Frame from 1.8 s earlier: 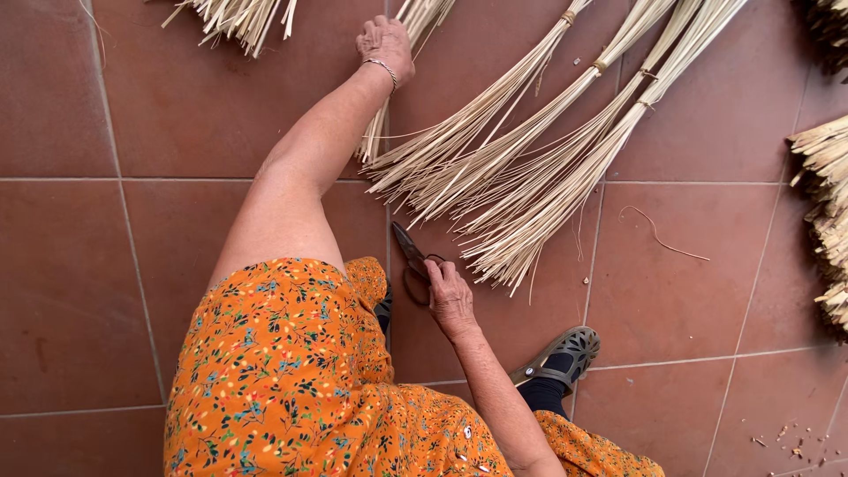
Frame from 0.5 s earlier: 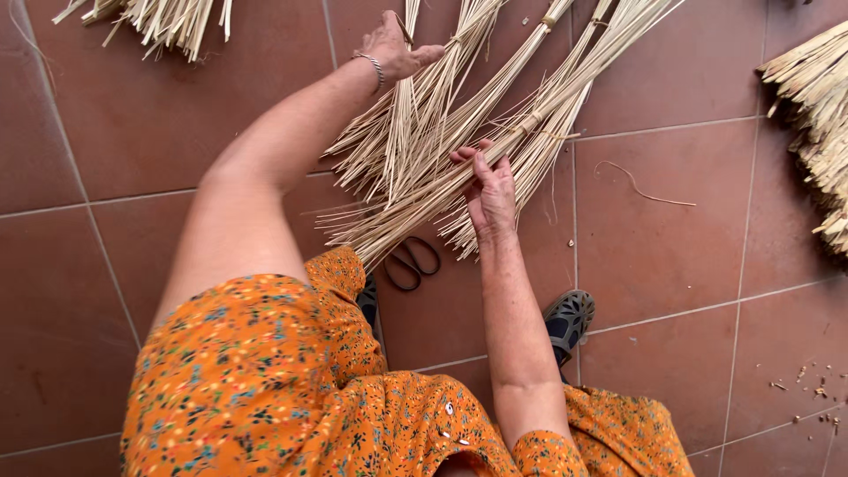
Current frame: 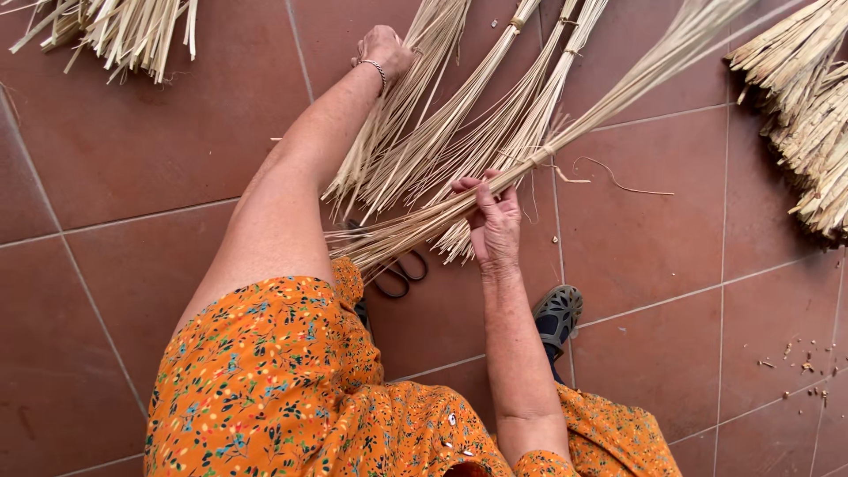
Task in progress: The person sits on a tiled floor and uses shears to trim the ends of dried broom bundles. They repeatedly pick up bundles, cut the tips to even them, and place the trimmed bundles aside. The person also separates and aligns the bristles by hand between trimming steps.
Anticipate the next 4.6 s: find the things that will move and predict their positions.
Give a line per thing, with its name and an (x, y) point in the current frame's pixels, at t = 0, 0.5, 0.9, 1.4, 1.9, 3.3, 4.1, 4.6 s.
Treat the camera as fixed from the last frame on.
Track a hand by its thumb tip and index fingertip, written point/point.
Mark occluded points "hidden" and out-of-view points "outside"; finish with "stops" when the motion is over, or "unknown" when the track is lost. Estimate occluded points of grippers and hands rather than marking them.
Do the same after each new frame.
tied straw bundle: (537, 156) (616, 126) (675, 137) (568, 61) stops
pale straw bundle: (400, 73) (427, 51) (418, 45) (322, 63) (333, 64) (418, 46) outside outside
left hand: (415, 48)/(408, 49) (437, 78)/(412, 59) (429, 45)/(411, 44) (340, 55)/(333, 50) (331, 70)/(328, 57) (443, 49)/(441, 33) outside unknown
right hand: (485, 185)/(489, 171) (564, 158)/(573, 139) (640, 147)/(683, 128) (517, 240)/(543, 237) (507, 256)/(552, 253) (554, 174)/(578, 167) (311, 52)/(305, 14) outside

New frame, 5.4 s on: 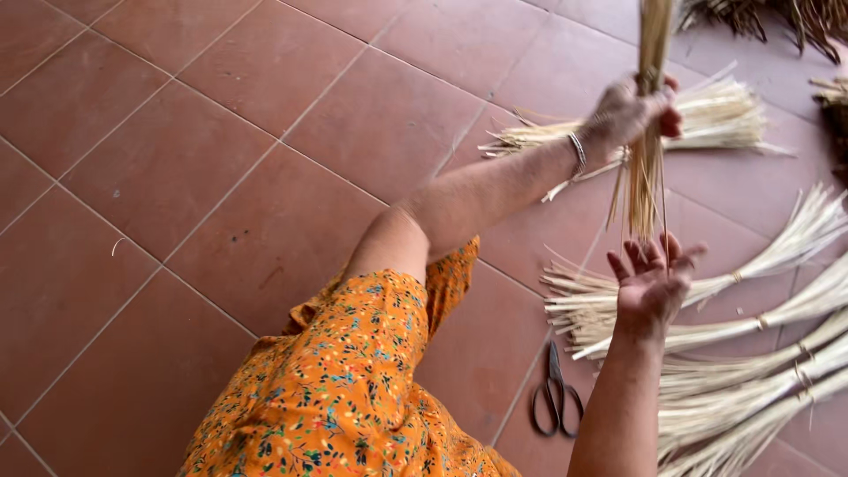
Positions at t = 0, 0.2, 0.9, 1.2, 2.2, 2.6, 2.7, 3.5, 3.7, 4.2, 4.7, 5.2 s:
pale straw bundle: (649, 86) (670, 97) (666, 118) (677, 145) (607, 39) (593, 86) (592, 97) (593, 140) (596, 152) (588, 161) (578, 161) (609, 182)
left hand: (690, 82)/(697, 76) (694, 109)/(702, 107) (671, 141)/(682, 130) (683, 163)/(695, 158) (624, 73)/(633, 66) (613, 85)/(622, 79) (608, 90)/(617, 88) (608, 103)/(618, 113) (617, 131)/(627, 135) (610, 152)/(614, 153) (601, 144)/(598, 148) (590, 212)/(598, 210)
right hand: (695, 249)/(663, 232) (690, 245)/(648, 206) (659, 268)/(630, 225) (657, 276)/(632, 232) (590, 182)/(590, 172) (586, 195)/(601, 194) (587, 198)/(601, 200) (602, 203)/(613, 210) (617, 203)/(630, 201) (582, 216)/(578, 213) (573, 273)/(571, 270) (626, 234)/(626, 225)

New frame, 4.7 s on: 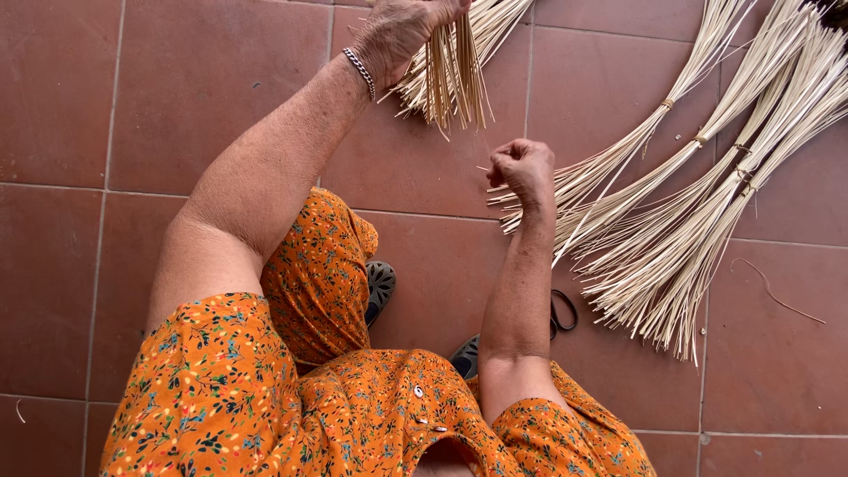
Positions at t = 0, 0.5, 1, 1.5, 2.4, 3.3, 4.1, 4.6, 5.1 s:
pale straw bundle: (450, 40) (496, 57) (529, 117) (533, 108) (512, 86) (504, 81) (506, 94) (485, 85) (479, 94)
small straw binding strip: hidden hidden (575, 126) (575, 116) (554, 95) (547, 95) (554, 118) (545, 113) (548, 132)
left hand: (468, 6)/(466, 9) (490, 106)/(497, 97) (476, 162)/(478, 159) (507, 113)/(502, 110) (503, 94)/(500, 92) (491, 95)/(496, 85) (496, 113)/(491, 98) (485, 99)/(484, 90) (478, 107)/(476, 93)
right hand: (498, 161)/(494, 159) (535, 107)/(532, 92) (562, 104)/(553, 91) (551, 103)/(544, 100) (514, 99)/(522, 100) (526, 106)/(523, 109) (511, 111)/(510, 106) (495, 102)/(492, 97) (487, 111)/(484, 107)

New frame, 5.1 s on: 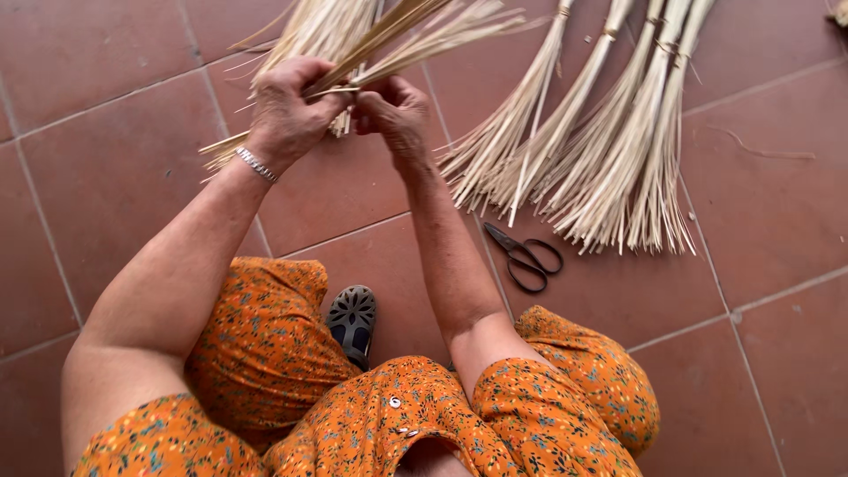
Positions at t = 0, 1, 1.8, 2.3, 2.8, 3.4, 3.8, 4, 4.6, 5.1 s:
pale straw bundle: (344, 77) (356, 89) (357, 71) (339, 71) (411, 82) (451, 83) (451, 85) (457, 77) (478, 61) (479, 72)
small straw binding strip: (354, 87) (347, 106) (427, 68) (370, 181) stops
left hand: (348, 90)/(340, 78) (345, 107)/(340, 94) (354, 73)/(351, 76) (351, 67)/(355, 67) (378, 96)/(380, 103) (359, 56)/(366, 80) (390, 113)/(400, 122) (389, 118)/(397, 141) (393, 109)/(391, 107) (381, 119)/(378, 126)
right hand: (361, 89)/(360, 87) (356, 100)/(350, 102) (422, 74)/(415, 76) (407, 96)/(408, 75) (431, 58)/(414, 55) (482, 52)/(462, 56) (494, 53)/(474, 53) (500, 50)/(479, 48) (491, 45)/(473, 47) (508, 43)/(493, 53)

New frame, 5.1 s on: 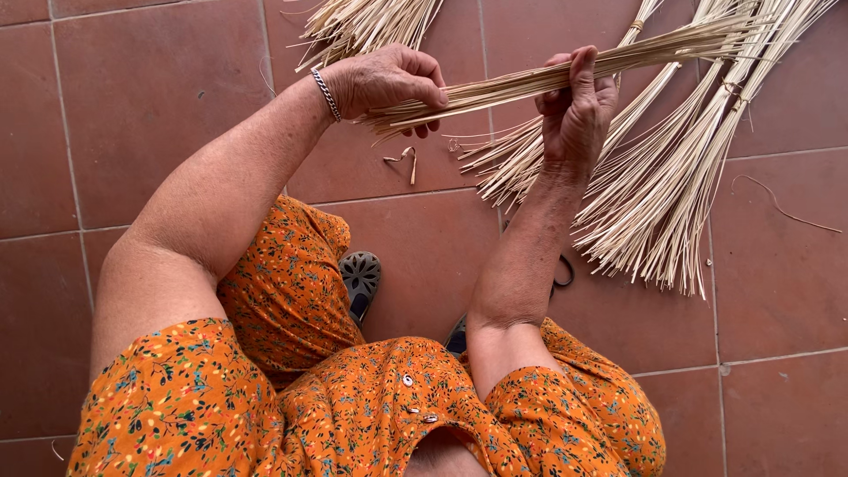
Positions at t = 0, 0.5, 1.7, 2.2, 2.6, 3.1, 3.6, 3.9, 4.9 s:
pale straw bundle: (556, 77) (614, 94) (441, 71) (422, 71) (391, 48) (423, 37) (425, 12) (447, 2) (508, 30)
left hand: (445, 100)/(438, 107) (399, 99)/(396, 110) (455, 95)/(451, 67) (426, 42)/(413, 37) unknown
right hand: (593, 55)/(574, 61) (665, 79)/(646, 79) (419, 78)/(430, 65) (395, 96)/(414, 60) (418, 91)/(415, 85) (433, 67)/(413, 85) (434, 57)/(413, 67) (445, 56)/(428, 64) (502, 73)/(489, 81)

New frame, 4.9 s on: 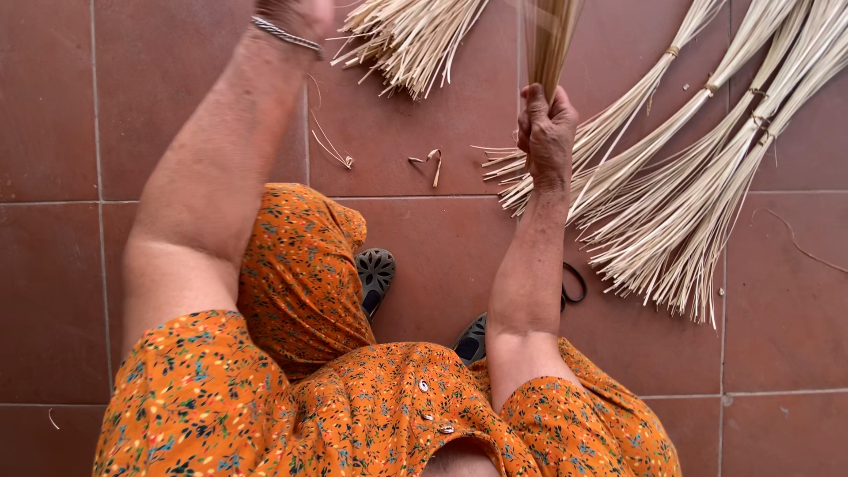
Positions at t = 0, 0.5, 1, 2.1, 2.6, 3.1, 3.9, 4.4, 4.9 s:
pale straw bundle: (549, 46) (557, 56) (491, 18) outside (489, 33) (486, 44) (475, 71) (476, 71) (426, 65)
right hand: (538, 88)/(523, 94) (533, 88)/(531, 85) (498, 65)/(487, 70) (486, 62)/(494, 33) (521, 52)/(556, 1) (516, 39)/(526, 11) (489, 63)/(522, 30) (483, 63)/(517, 32) (444, 73)/(465, 47)

